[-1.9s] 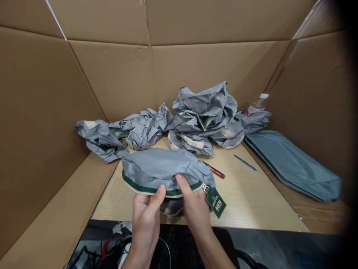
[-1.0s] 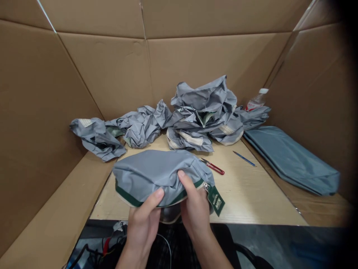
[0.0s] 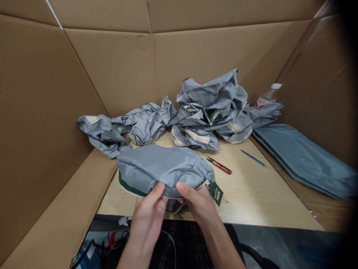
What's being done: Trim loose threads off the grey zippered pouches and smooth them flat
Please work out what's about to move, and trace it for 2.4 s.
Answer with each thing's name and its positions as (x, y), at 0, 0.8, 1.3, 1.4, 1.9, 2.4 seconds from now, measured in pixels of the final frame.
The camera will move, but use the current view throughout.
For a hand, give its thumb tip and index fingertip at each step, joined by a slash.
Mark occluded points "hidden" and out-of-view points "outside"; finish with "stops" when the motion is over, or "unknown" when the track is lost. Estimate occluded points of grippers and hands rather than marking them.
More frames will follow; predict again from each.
grey zippered pouch with green trim and tag: (165, 174) (162, 176) (166, 170) (165, 171) (158, 182) (157, 182)
left hand: (167, 180)/(157, 164) (160, 177)/(149, 162) (154, 175)/(160, 164) (158, 174)/(156, 161) (141, 175)/(139, 164) (143, 176)/(134, 166)
right hand: (174, 180)/(174, 178) (183, 176)/(182, 155) (179, 180)/(178, 160) (186, 175)/(183, 156) (209, 160)/(194, 156) (197, 168)/(191, 162)

